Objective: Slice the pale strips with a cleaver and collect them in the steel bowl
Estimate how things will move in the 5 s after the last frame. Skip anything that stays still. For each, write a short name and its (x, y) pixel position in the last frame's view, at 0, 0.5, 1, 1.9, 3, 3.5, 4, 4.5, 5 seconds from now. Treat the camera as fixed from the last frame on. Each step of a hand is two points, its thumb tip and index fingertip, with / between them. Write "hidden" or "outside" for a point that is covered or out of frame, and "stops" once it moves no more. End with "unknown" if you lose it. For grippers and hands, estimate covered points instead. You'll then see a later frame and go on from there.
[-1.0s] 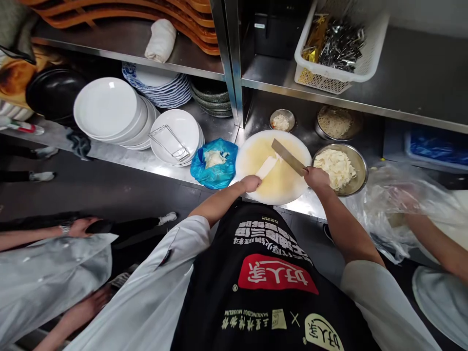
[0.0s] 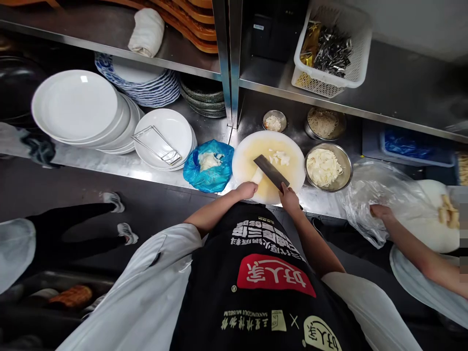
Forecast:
steel cleaver: (273, 174) (281, 175) (283, 170) (287, 172) (272, 164) (269, 164) (269, 174) (268, 187) (265, 197)
long pale strip: (257, 177) (258, 173) (256, 144) hidden (255, 165) stops
left hand: (250, 193)/(255, 194) (250, 188)/(246, 186) (265, 142)/(258, 143) unknown
right hand: (280, 192)/(283, 184) (291, 192)/(290, 197) (290, 187)/(291, 192) (289, 194)/(287, 192) (280, 182)/(278, 183) (279, 186)/(278, 187) (278, 196)/(277, 197) (278, 207)/(277, 208) (277, 216)/(276, 218)

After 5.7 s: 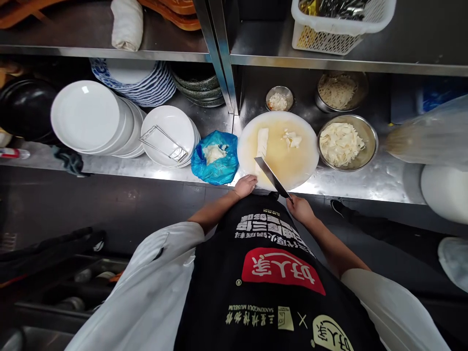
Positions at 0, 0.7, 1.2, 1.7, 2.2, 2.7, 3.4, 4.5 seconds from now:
steel cleaver: (273, 178) (273, 150) (275, 147) (287, 155) (281, 161) (310, 149) (360, 153) (298, 162)
small clump of pale pieces: (292, 139) (292, 139) (292, 139) (292, 139) (292, 139) hidden hidden (274, 162)
left hand: (254, 185)/(259, 183) (256, 180)/(260, 178) (256, 173)/(259, 168) (259, 153)/(262, 148) (269, 155)/(269, 151) (314, 139)/(316, 130) (299, 138)/(301, 136) (271, 161)/(275, 162)
right hand: (289, 201)/(288, 200) (289, 174)/(290, 175) (292, 160)/(292, 163) (303, 171)/(305, 176) (284, 179)/(289, 185) (306, 170)/(307, 176) (355, 177)/(349, 179) (309, 184)/(308, 186)

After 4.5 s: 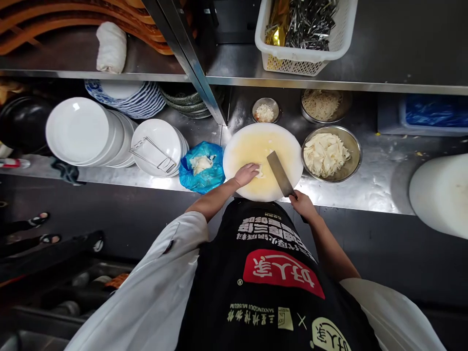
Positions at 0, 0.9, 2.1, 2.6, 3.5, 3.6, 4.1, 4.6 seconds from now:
steel cleaver: (281, 175) (276, 167) (280, 168) (286, 167) (282, 169) (278, 170) (275, 163) (273, 172)
small clump of pale pieces: (259, 174) (258, 169) (259, 169) (259, 169) (254, 161) stops
left hand: (254, 173)/(259, 174) (252, 182)/(258, 177) (252, 182)/(258, 177) (253, 181)/(257, 178) (253, 168)/(253, 167) stops
right hand: (291, 196)/(290, 198) (290, 178)/(293, 183) (293, 182)/(296, 187) (298, 181)/(299, 183) (292, 186)/(293, 190) (289, 188)/(290, 194) (286, 176)/(288, 182) (284, 190)/(285, 192)

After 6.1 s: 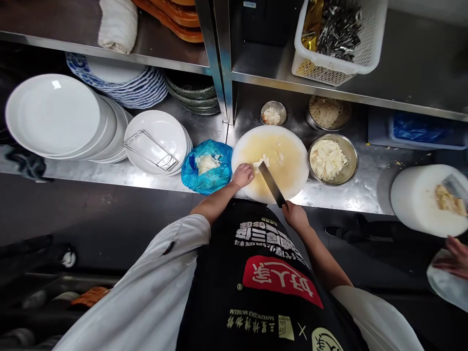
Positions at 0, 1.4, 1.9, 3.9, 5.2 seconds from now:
steel cleaver: (272, 185) (280, 177) (335, 172) (285, 182) (301, 185)
left hand: (252, 173)/(254, 172) (276, 164)/(276, 156) (331, 156)/(334, 154) unknown
right hand: (283, 204)/(284, 206) (281, 195)/(283, 200) (328, 191)/(325, 192) (281, 206)/(284, 194) (307, 210)/(306, 205)

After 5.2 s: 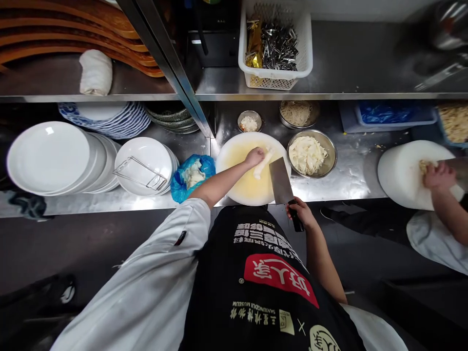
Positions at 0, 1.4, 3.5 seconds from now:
steel cleaver: (282, 183) (280, 171) (262, 182)
long pale strip: (263, 164) (259, 169) (246, 181)
left hand: (265, 158)/(266, 157) (248, 189)/(249, 190) (241, 196)/(243, 197)
right hand: (290, 206)/(289, 202) (295, 185)/(295, 180) (280, 193)/(283, 198)

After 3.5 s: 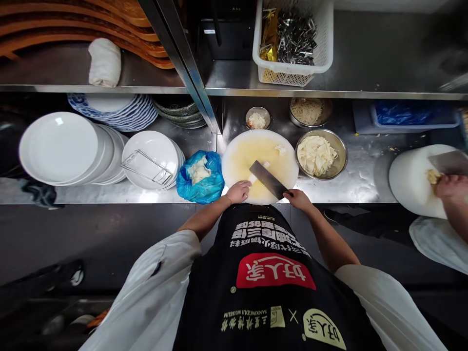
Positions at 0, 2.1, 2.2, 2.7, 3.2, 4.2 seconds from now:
steel cleaver: (268, 180) (282, 174) (282, 175) (281, 174) (276, 165) (272, 173)
long pale strip: (252, 179) hidden (263, 143) (259, 163) (257, 166) (256, 168)
left hand: (245, 194)/(248, 195) (256, 138)/(260, 139) (255, 149)/(260, 149) (249, 184)/(253, 184) (246, 192)/(251, 189) (246, 192)/(251, 190)
right hand: (286, 193)/(289, 198) (292, 191)/(293, 196) (292, 192)/(293, 197) (290, 194)/(290, 198) (284, 185)/(284, 187) (279, 198)/(279, 200)

